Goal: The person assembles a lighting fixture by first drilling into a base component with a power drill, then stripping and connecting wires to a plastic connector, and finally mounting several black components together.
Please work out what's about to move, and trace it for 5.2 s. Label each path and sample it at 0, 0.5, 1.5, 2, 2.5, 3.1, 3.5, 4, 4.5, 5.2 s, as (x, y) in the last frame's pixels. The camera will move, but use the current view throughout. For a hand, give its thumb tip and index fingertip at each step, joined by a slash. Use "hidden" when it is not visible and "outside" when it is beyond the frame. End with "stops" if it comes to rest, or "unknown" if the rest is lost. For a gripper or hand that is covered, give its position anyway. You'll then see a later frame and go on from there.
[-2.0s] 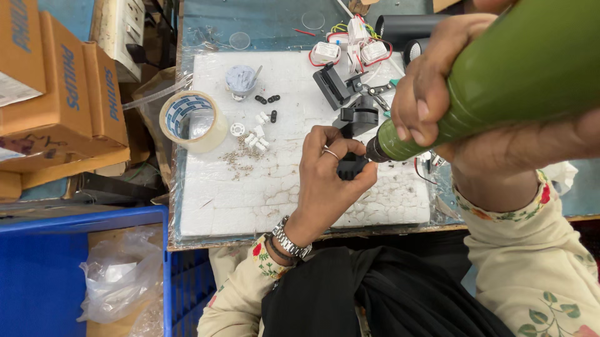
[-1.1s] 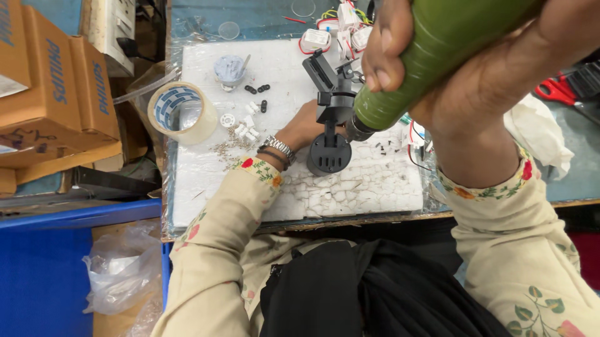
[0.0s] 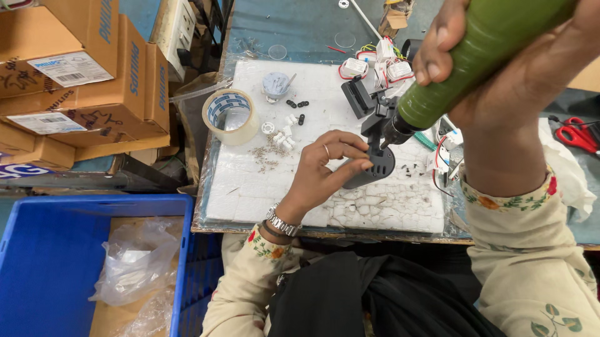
green electric screwdriver: (473, 56) (489, 65) (491, 61) (459, 57) (417, 54) (440, 55) (507, 70) (517, 78) (494, 72) (494, 80)
black spotlight fixture with bracket: (375, 157) (376, 157) (379, 171) (371, 159) (369, 157) (367, 157) (374, 146) stops
left hand: (366, 164)/(364, 158) (371, 165)/(361, 155) (383, 174)/(364, 144) (375, 156)/(363, 144) (372, 155)/(356, 143) (370, 155)/(356, 142) (358, 144)/(360, 140) (363, 138)/(362, 132) (375, 132)/(366, 124) (377, 171)/(370, 164)
right hand: outside/(478, 53) outside/(496, 57) outside/(464, 74) outside/(452, 48) (521, 34)/(399, 33) (526, 62)/(396, 68) outside/(474, 65) outside/(465, 78) outside/(463, 51) outside/(485, 65)

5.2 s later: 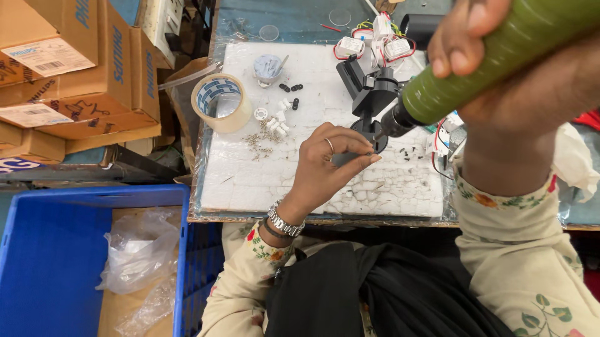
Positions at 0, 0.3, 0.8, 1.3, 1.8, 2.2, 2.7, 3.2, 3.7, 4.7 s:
green electric screwdriver: (492, 56) (509, 71) (505, 68) (507, 57) (494, 61) (493, 61) (487, 60) (489, 86) (482, 55) hidden
left hand: (374, 158)/(367, 151) (375, 160)/(367, 151) (374, 160)/(369, 151) (377, 163)/(367, 145) (370, 156)/(368, 148) (373, 160)/(365, 146) (376, 159)/(367, 147) (376, 164)/(369, 148) (375, 166)/(365, 152) (379, 162)/(372, 131)
right hand: outside/(483, 40) outside/(498, 60) outside/(489, 43) outside/(469, 65) outside/(452, 78) outside/(463, 69) outside/(441, 64) outside/(445, 59) (586, 10)/(481, 9) (361, 158)/(369, 144)

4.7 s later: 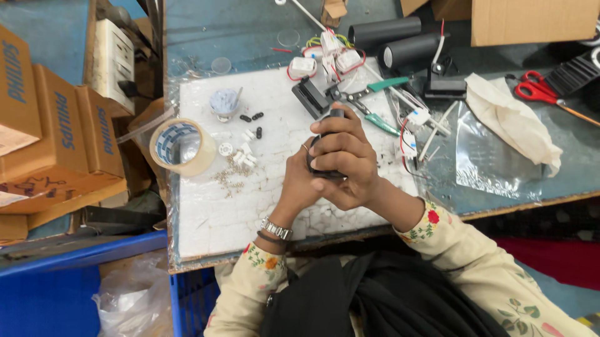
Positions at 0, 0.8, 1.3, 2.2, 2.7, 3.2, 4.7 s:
black spotlight fixture with bracket: (323, 154) outside hidden hidden hidden hidden hidden
black tube housing with wires: (384, 33) (384, 33) (384, 33) (379, 30) (378, 30) (319, 160) (319, 132)
left hand: (341, 172)/(328, 143) (397, 158)/(396, 146) (402, 167)/(398, 160) (399, 164)/(395, 161) (381, 141)/(389, 120) (320, 165)/(344, 139) (329, 175)/(346, 171)
right hand: (312, 180)/(318, 165) outside outside (390, 50)/(383, 21) (396, 63)/(406, 15) (361, 189)/(355, 149) (372, 181)/(367, 177)

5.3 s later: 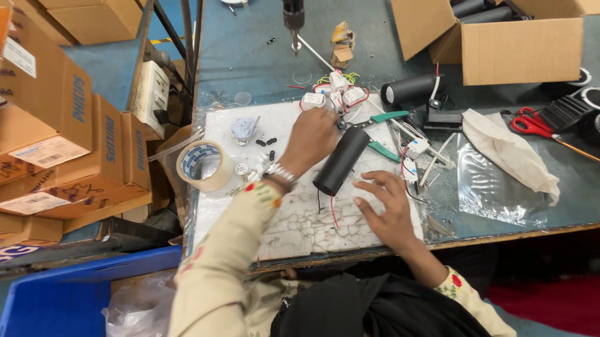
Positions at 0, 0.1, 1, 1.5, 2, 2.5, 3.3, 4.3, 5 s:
black track adapter with cable: (339, 123) (336, 130) (298, 211) (280, 212) (280, 210) (272, 222) (275, 226) (280, 225) (280, 225)
left hand: (335, 128)/(335, 125) (350, 120)/(338, 117) (320, 222)/(320, 206) (334, 216)/(338, 207) (336, 220)/(335, 218) (328, 218)/(327, 213) (330, 215)/(328, 213) (336, 222)/(334, 218) (336, 219)/(335, 218)
right hand: (357, 201)/(357, 185) (350, 203)/(349, 188) (349, 208)/(340, 196) (346, 214)/(344, 207) (346, 220)/(346, 200) (344, 211)/(356, 199) (345, 211)/(359, 178) (351, 218)/(364, 195) (372, 202)/(385, 184)

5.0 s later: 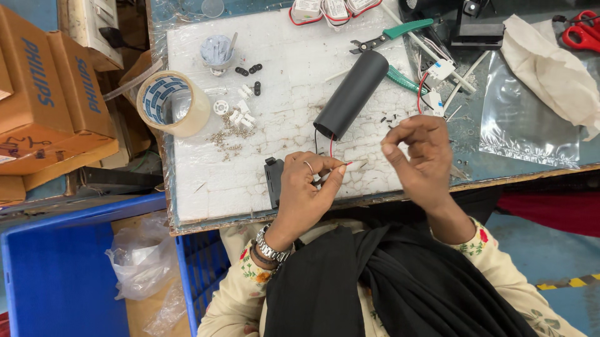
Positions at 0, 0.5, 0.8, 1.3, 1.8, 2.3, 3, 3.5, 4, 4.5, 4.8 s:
black track adapter with cable: (274, 182) (283, 178) (289, 176) (274, 185) (274, 178) (267, 186) (271, 180) stops
small white wire connector: hidden hidden hidden hidden hidden (319, 115) (357, 151) (355, 159) (354, 159) (360, 159) (359, 163)
left hand: (342, 171)/(340, 169) (349, 172)/(345, 174) (346, 178)/(344, 178) (346, 181)/(339, 181) (344, 182)/(336, 181) (338, 177)/(337, 176) (329, 171)/(321, 173) (337, 171)/(332, 174) (338, 172)/(335, 173) stops
right hand: (386, 148)/(405, 125) (493, 84)/(503, 66) (522, 65)/(532, 46) (424, 18)/outside (240, 96)/(216, 87) (321, 124)/(313, 108) (363, 159)/(356, 131) (355, 170)/(348, 145) (351, 166)/(360, 149) (362, 164)/(360, 151) (361, 165)/(359, 155)

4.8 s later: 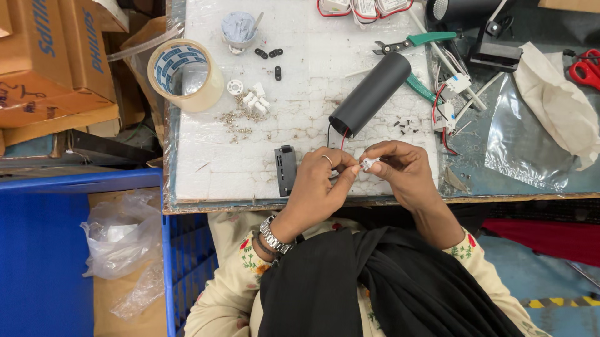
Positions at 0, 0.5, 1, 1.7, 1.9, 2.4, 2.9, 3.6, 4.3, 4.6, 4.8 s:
black track adapter with cable: (286, 170) (286, 169) (284, 169) (284, 169) (286, 167) (288, 165) (279, 164) stops
small white wire connector: (369, 164) (369, 162) (363, 156) (361, 157) (366, 160) (365, 159) (352, 155) (353, 160) (342, 147) (349, 151) (352, 157)
white LED driver with wires: (458, 83) (458, 83) (458, 83) (458, 83) (458, 83) (458, 83) (458, 83) (532, 75) (396, 129) (398, 135) (417, 151)
left hand: (355, 170)/(352, 169) (355, 171)/(352, 172) (350, 167)/(350, 164) (350, 168)/(349, 169) (354, 170)/(351, 172) (346, 174)/(350, 158) (358, 163)/(350, 152) (358, 166)/(349, 158) (347, 151)/(345, 148) (341, 158)/(349, 147) (350, 164)/(348, 145)
right hand: (372, 166)/(371, 156) (369, 168)/(370, 152) (363, 161)/(364, 149) (361, 164)/(364, 148) (372, 164)/(380, 145) (538, 95)/(548, 94) (491, 86)/(504, 72) (567, 45)/(558, 26) (417, 104)/(421, 103) (374, 152)/(370, 142) (390, 147)/(394, 128)

